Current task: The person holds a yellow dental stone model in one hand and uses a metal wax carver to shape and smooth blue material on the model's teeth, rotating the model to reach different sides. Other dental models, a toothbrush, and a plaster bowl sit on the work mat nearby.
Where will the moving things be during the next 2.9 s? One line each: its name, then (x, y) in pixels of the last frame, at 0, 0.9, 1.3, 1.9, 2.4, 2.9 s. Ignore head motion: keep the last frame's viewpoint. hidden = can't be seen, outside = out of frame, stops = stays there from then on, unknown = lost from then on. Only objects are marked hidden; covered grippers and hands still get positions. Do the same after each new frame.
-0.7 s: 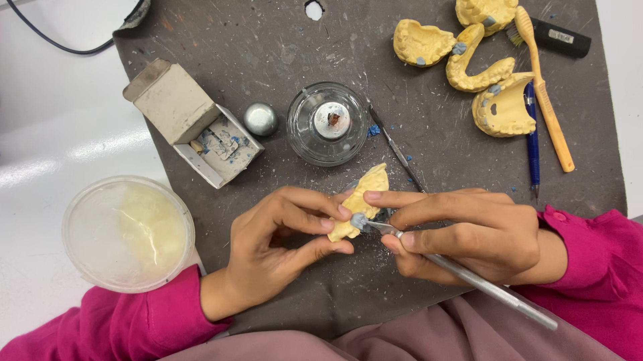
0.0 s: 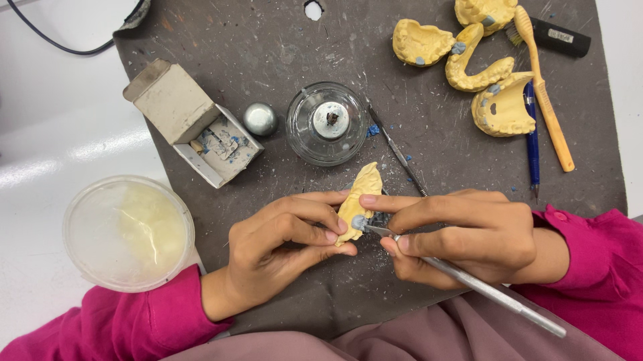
silver metal carving knife: (466, 278) (474, 277) (476, 278) (476, 278) (481, 274) (483, 275)

